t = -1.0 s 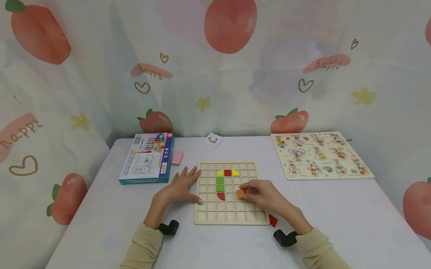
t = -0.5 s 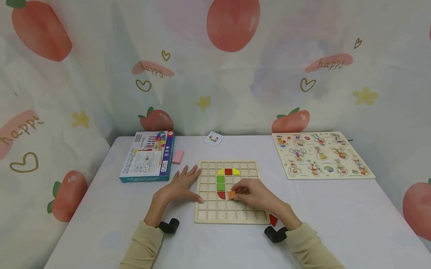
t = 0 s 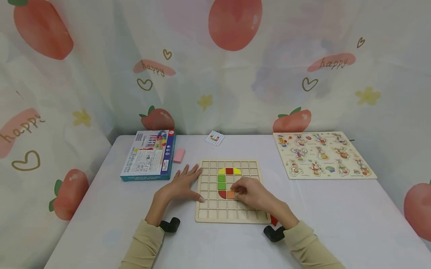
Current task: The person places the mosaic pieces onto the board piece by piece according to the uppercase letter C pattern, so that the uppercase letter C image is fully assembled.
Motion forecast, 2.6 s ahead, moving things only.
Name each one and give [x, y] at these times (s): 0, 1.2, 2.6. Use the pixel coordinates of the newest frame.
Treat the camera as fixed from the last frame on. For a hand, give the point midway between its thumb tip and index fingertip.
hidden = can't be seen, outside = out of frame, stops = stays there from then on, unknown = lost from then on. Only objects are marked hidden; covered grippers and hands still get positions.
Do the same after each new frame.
red quarter-circle mosaic piece: [274, 220] [274, 220] [271, 204]
right hand: [241, 193] [278, 211] [277, 205]

